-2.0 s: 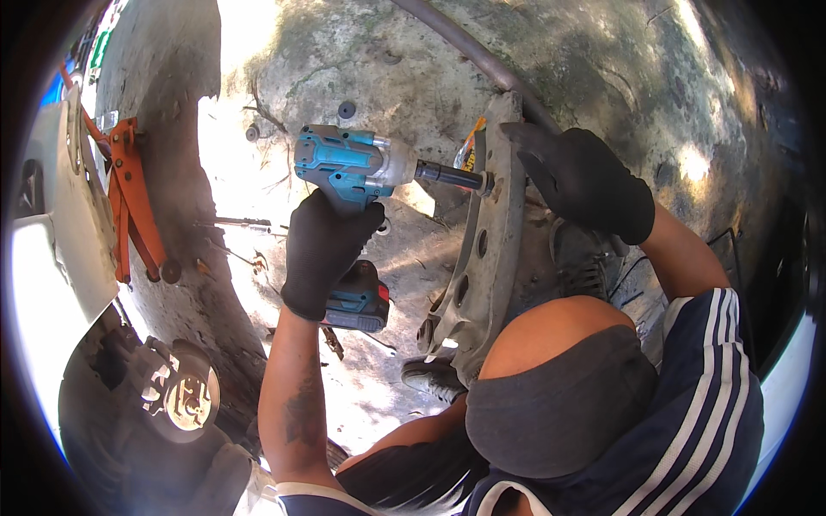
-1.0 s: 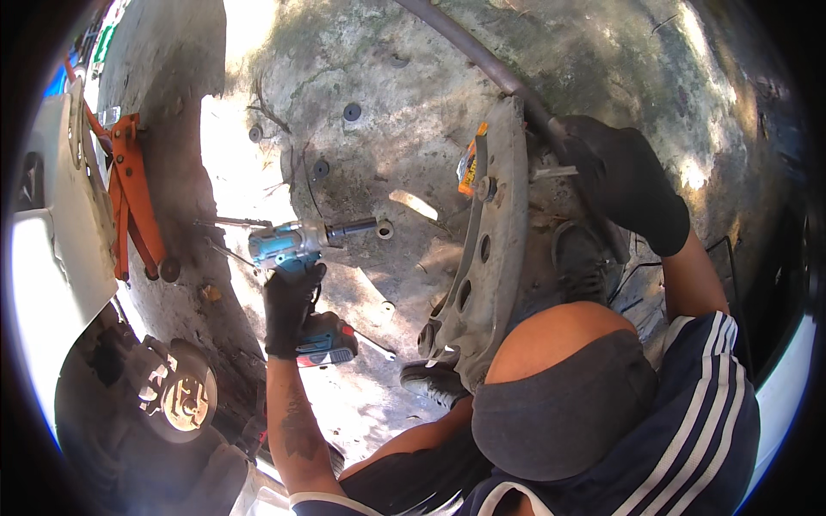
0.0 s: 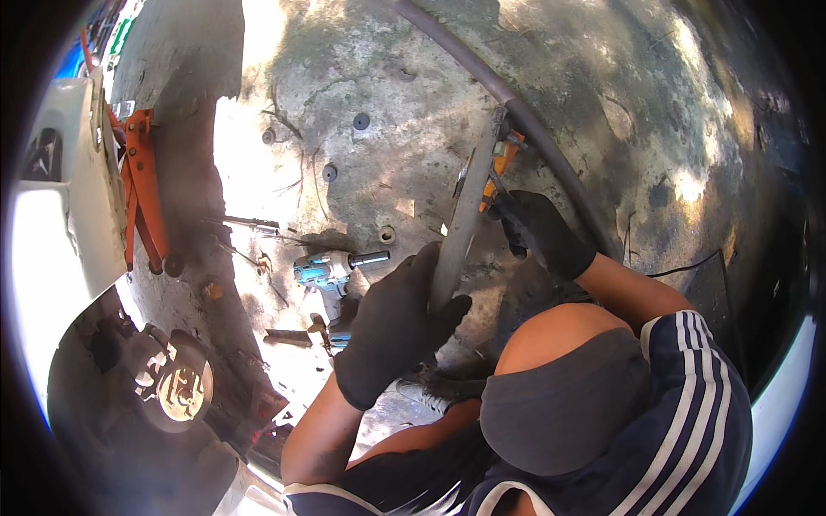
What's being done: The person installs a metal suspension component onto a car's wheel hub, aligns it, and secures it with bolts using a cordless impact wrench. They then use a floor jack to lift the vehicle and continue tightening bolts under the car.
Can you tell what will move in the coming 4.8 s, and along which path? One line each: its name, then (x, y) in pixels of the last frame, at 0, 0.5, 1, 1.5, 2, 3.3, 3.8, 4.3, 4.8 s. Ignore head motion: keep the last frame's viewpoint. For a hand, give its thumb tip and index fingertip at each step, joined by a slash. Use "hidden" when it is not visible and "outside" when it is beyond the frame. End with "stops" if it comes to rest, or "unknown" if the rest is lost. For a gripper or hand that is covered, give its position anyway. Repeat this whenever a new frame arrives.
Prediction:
blue cordless impact wrench: (329, 281) (329, 281) (329, 281) (329, 299) (353, 339) stops
grey metal suspension control arm: (462, 226) (372, 204) (366, 206) (373, 223) (344, 128) (351, 129) stops
silver combination wrench: (498, 184) (488, 188) (469, 182) (484, 185) (484, 185) hidden hidden hidden hidden
left hand: (467, 301)/(442, 248) (338, 228)/(318, 202) (306, 340)/(294, 327) (360, 310)/(354, 305) (390, 353)/(384, 337) (478, 508)/(500, 500) outside unknown
right hand: (502, 194)/(494, 220) (495, 216)/(492, 225) (470, 208)/(460, 169) (419, 162)/(419, 152) (339, 63)/(341, 52) (759, 232)/(765, 199) unknown

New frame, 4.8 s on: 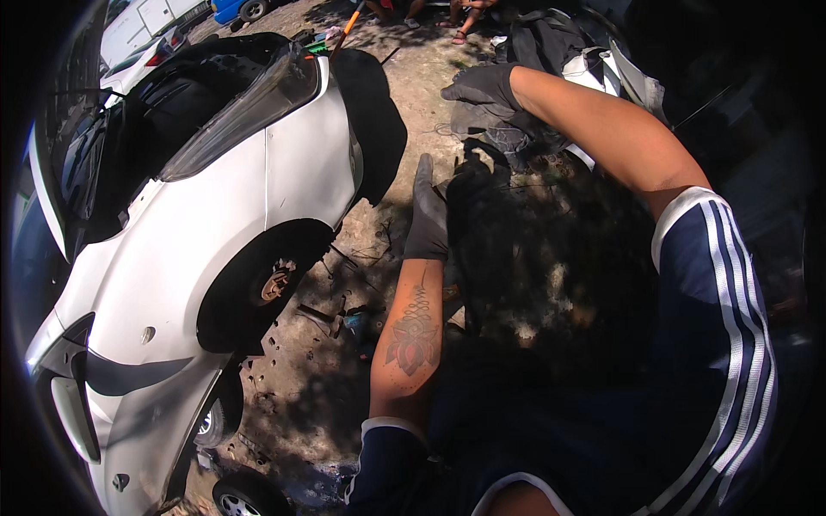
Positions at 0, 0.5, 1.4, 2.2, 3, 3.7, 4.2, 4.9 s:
left hand: (421, 153)/(469, 160) (463, 99)/(507, 106) (346, 449)/(343, 448) (338, 423)/(337, 424) (290, 432)/(290, 430) (270, 269)/(266, 267) (276, 260)/(271, 257) (298, 336)/(299, 336)
right hand: (446, 93)/(460, 105) (515, 119)/(475, 77) (458, 378)/(460, 373) (424, 394)/(427, 394) (408, 426)/(411, 428) (392, 263)/(395, 264) (402, 249)/(403, 250) (494, 412)/(494, 411)

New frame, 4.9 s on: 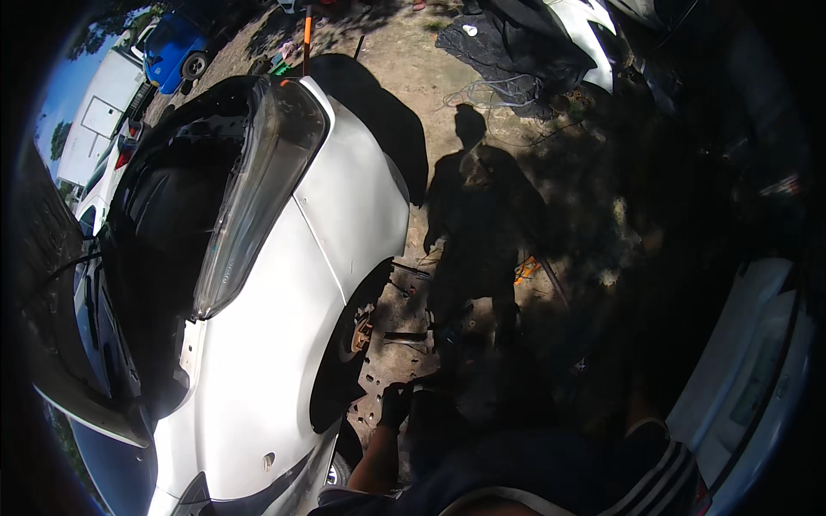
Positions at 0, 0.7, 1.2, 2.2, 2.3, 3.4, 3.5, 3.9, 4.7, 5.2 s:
orange floor jack handle: (307, 39) (307, 39) (307, 39) (287, 39) (288, 42) (316, 67) (310, 60) (303, 53) (313, 71) (311, 71)
left hand: (406, 386)/(405, 385) (464, 210)/(467, 201) (400, 123)/(394, 120) (312, 25)/(295, 32) (313, 27)/(297, 33) (342, 55)/(343, 57) (341, 50)/(341, 53) (336, 45)/(334, 47) (339, 49)/(338, 52) (332, 41)/(325, 50)
right hand: (608, 373)/(607, 371) (522, 107)/(508, 73) (446, 64)/(443, 62) outside outside (341, 44)/(339, 46) (336, 39)/(337, 40) (331, 34)/(332, 35) (335, 37)/(337, 41) (330, 31)/(329, 33)

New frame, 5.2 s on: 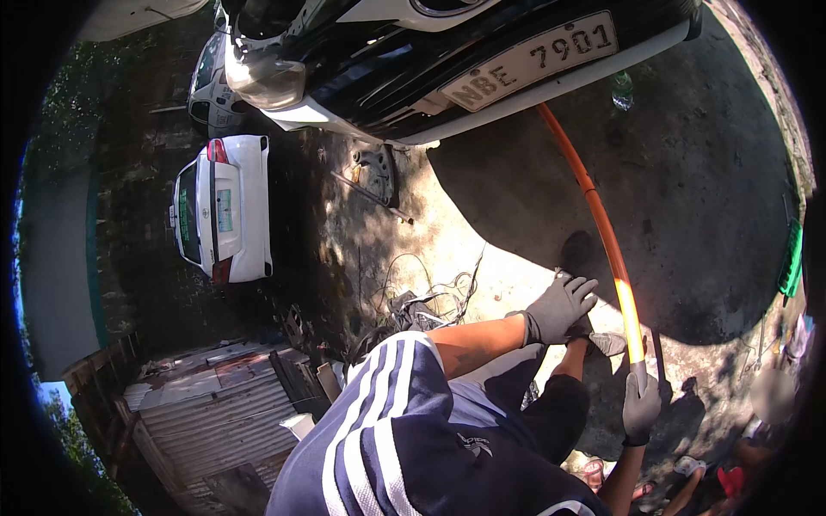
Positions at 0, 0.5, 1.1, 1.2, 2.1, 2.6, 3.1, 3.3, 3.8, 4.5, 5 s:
orange floor jack handle: (604, 232) (579, 204) (582, 184) (594, 185) (592, 190) (581, 179) (596, 201) (574, 175) (587, 192) (577, 176) (582, 186)
left hand: (579, 325)/(590, 296) (370, 28)/(334, 11) outside (383, 12)/(395, 2) (383, 23)/(386, 26) (383, 24)/(370, 32) (378, 27)/(370, 28) (382, 22)/(370, 27) (377, 29)/(369, 31) (384, 23)/(378, 27) (380, 30)/(369, 31)
right hand: (633, 377)/(643, 376) (621, 335)/(657, 292) (618, 264)/(634, 267) (623, 268)/(636, 271) (611, 280)/(627, 277) (596, 266)/(616, 258) (611, 285)/(627, 275) (596, 264)/(617, 246) (603, 278)/(624, 259) (596, 257)/(613, 232) (603, 265)/(618, 247)

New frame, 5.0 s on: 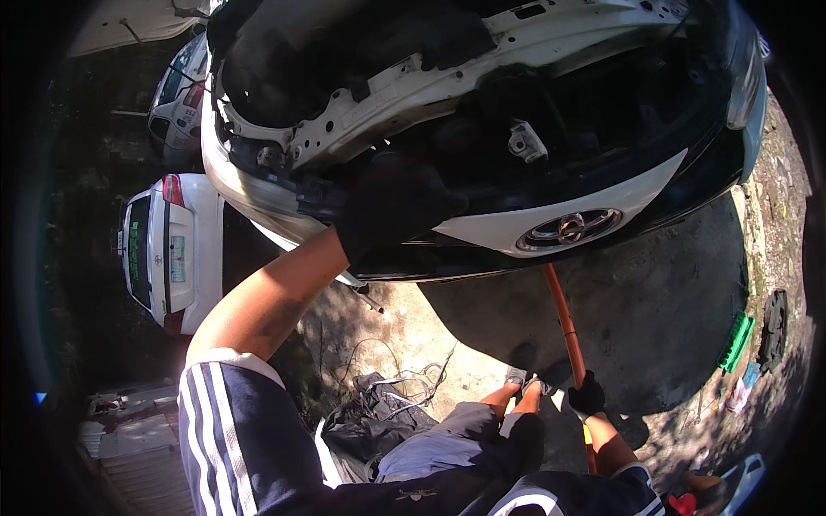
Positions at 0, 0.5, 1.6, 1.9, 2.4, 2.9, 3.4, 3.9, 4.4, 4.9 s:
orange floor jack handle: (570, 338) (576, 331) (575, 329) (554, 327) (444, 355) (444, 355) (444, 355) (444, 355) (444, 355) hidden
left hand: (446, 210)/(431, 205) (450, 206)/(437, 201) (451, 200)/(452, 198) (471, 178)/(468, 151) (355, 402)/(355, 395) (313, 359)/(325, 369) (259, 306)/(265, 314) (232, 283)/(237, 285) (224, 190)/(227, 192) (233, 134)/(236, 133)
right hand: (573, 389)/(587, 375) (574, 384)/(587, 378) (580, 379)/(590, 369) (552, 373)/(571, 349) (487, 401)/(505, 413) (319, 317)/(339, 319) (266, 283)/(281, 286) (219, 257)/(232, 261) (218, 198)/(226, 208) (212, 176)/(219, 184)

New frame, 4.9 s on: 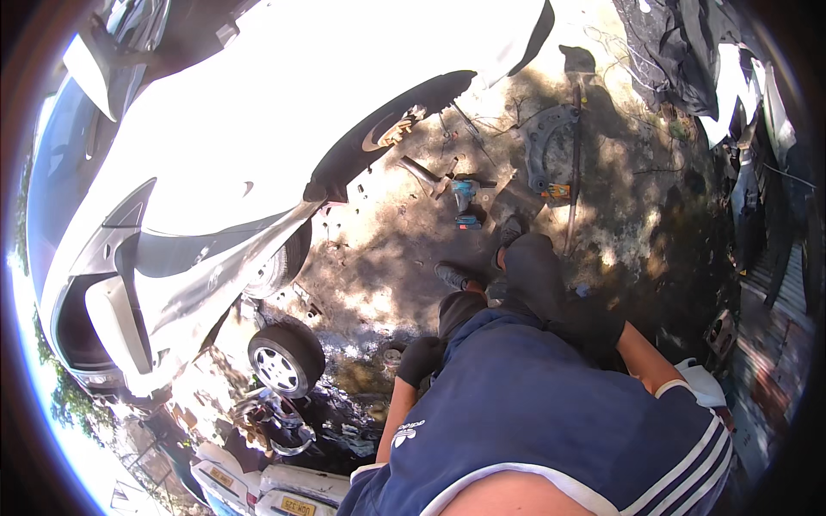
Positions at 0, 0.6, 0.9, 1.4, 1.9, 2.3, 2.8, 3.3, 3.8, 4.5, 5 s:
blue cordless impact wrench: (465, 199) (465, 199) (460, 195) (462, 198) (462, 194) (447, 191) (355, 197) (329, 237) (337, 235) (400, 195) (400, 195)
metal-handled hammer: (426, 177) (426, 177) (426, 172) (403, 197) (358, 232) (387, 224) stops
left hand: (446, 344)/(441, 349) (421, 217)/(422, 205) (428, 185)/(435, 174) (411, 191)/(414, 193) (354, 245)/(355, 240) (423, 218)/(420, 204) (359, 215)/(359, 213) (340, 251)/(337, 253) (341, 241)/(335, 242) (396, 165)/(397, 156) (332, 115)/(325, 130)
right hand: (552, 331)/(560, 320) (487, 244)/(493, 237) (465, 181)/(467, 178) (458, 197)/(461, 187) (458, 198)/(461, 185) (444, 198)/(442, 183) (478, 193)/(476, 185) (499, 184)/(498, 180) (474, 159)/(473, 153) (505, 144)/(508, 139) (508, 121)/(508, 124)

